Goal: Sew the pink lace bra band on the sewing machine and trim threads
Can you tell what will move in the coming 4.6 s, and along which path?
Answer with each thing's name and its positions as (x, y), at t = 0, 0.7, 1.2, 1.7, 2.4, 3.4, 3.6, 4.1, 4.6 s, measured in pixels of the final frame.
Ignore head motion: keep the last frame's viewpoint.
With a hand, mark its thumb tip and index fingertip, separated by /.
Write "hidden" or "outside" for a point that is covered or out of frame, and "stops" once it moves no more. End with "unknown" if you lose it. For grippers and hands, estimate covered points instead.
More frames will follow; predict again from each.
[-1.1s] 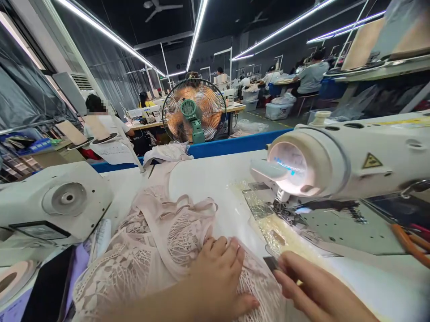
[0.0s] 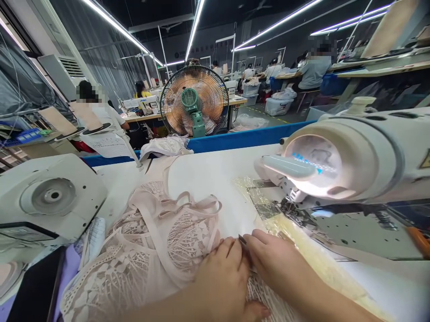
small flat metal tool: (243, 241) (258, 246) (244, 241) (253, 246) (288, 270) (269, 265) (269, 259) (253, 251) (263, 258)
left hand: (274, 313)/(250, 247) (278, 313)/(251, 251) (276, 317)/(255, 252) (275, 317)/(257, 255) (277, 319)/(257, 259) outside/(273, 274) outside/(272, 274) stops
right hand: (253, 245)/(252, 256) (272, 250)/(276, 268) (258, 250)/(255, 259) (269, 255)/(265, 264) (296, 278)/(304, 298) (287, 276)/(284, 289) (288, 272)/(281, 280) (272, 263)/(273, 276) (281, 270)/(278, 280)

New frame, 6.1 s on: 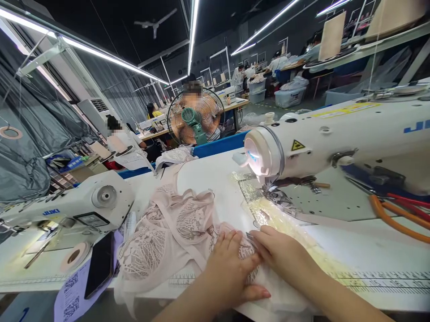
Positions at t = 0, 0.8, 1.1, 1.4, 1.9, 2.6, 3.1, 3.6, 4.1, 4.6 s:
pink lace bra: (214, 238) (213, 236) (212, 236) (213, 235) (213, 234) (213, 235) (213, 235) (214, 234) (210, 231) (209, 230)
small flat metal tool: (250, 236) (254, 239) (262, 244) (255, 240) (264, 245) (262, 247) (275, 257) (285, 265) (284, 266) (251, 235)
left hand: (274, 301)/(262, 254) (272, 297)/(264, 252) (273, 297)/(265, 252) (273, 296)/(265, 252) (268, 299)/(266, 254) (271, 295)/(266, 254) (270, 292)/(267, 254) (266, 286)/(263, 252) (253, 269)/(259, 245) (269, 285)/(262, 256)
right hand: (258, 239)/(259, 251) (267, 249)/(265, 256) (281, 256)/(273, 261) (267, 248)/(266, 256) (280, 256)/(273, 261) (280, 260)/(274, 265) (290, 270)/(275, 267) (299, 276)/(298, 290) (292, 267)/(285, 274) (264, 245)/(261, 250)

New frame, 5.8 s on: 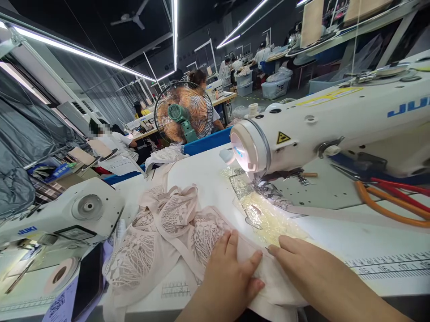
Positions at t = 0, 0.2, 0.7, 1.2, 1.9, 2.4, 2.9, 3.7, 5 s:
small flat metal tool: (268, 250) (257, 244) (290, 254) (271, 252) (280, 259) (296, 263) (314, 268) (289, 254) (315, 263)
left hand: (265, 285)/(262, 251) (266, 286)/(263, 250) (266, 285)/(261, 253) outside/(282, 267) outside/(290, 270) outside/(282, 261) (317, 306)/(288, 255) outside/(299, 262) outside/(300, 264)
right hand: (288, 260)/(276, 266) (270, 249)/(263, 255) (304, 263)/(293, 267) (286, 261)/(281, 266) (304, 273)/(290, 275) unknown

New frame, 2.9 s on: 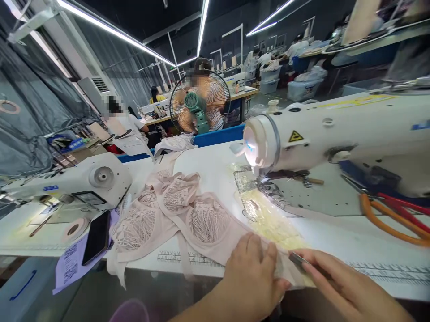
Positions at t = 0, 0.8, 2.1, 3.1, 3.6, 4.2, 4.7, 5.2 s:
pink lace bra: (202, 216) (204, 214) (203, 213) (204, 212) (203, 217) (212, 220) (210, 218) (209, 223)
small flat metal tool: (296, 259) (276, 245) (298, 256) (316, 267) (281, 238) hidden hidden (336, 205)
left hand: (291, 287)/(275, 245) (301, 310)/(284, 252) (291, 307)/(284, 254) (287, 303)/(285, 255) (286, 308)/(288, 260) (281, 302)/(298, 299) (247, 256)/(256, 239) (247, 263)/(258, 251)
right hand: (301, 266)/(293, 265) (291, 256)/(284, 261) (315, 269)/(300, 272) (341, 280)/(320, 283) (298, 255)/(292, 264) (306, 230)/(311, 239) (268, 246)/(258, 252) (343, 214)/(340, 224)

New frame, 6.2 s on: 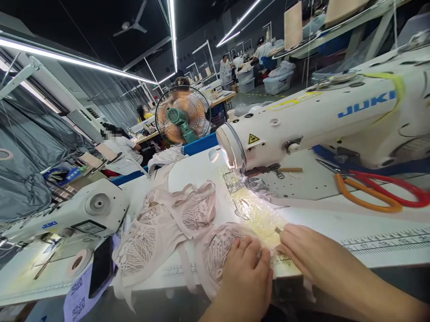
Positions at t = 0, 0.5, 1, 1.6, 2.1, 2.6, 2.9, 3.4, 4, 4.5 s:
pink lace bra: (214, 240) (214, 242) (221, 236) (218, 233) (218, 232) stops
small flat metal tool: (278, 231) (284, 224) (294, 232) (275, 223) (273, 220) (283, 232) (274, 236) (272, 235) (271, 229) (282, 219)
left hand: (268, 271)/(271, 251) (266, 268)/(271, 252) (273, 242)/(274, 242) (271, 235)/(267, 235) (271, 233)/(263, 234) (268, 229)/(259, 230) (267, 228)/(259, 231) (270, 226)/(259, 230) (267, 228)/(259, 230) (274, 228)/(263, 227)
right hand: (289, 241)/(288, 251) (289, 233)/(293, 245) (302, 242)/(300, 253) (281, 230)/(275, 234) (273, 228)/(276, 242) (291, 238)/(283, 233) (282, 238)/(278, 244) (277, 236)/(282, 251) (278, 232)/(285, 249) (281, 228)/(273, 236)

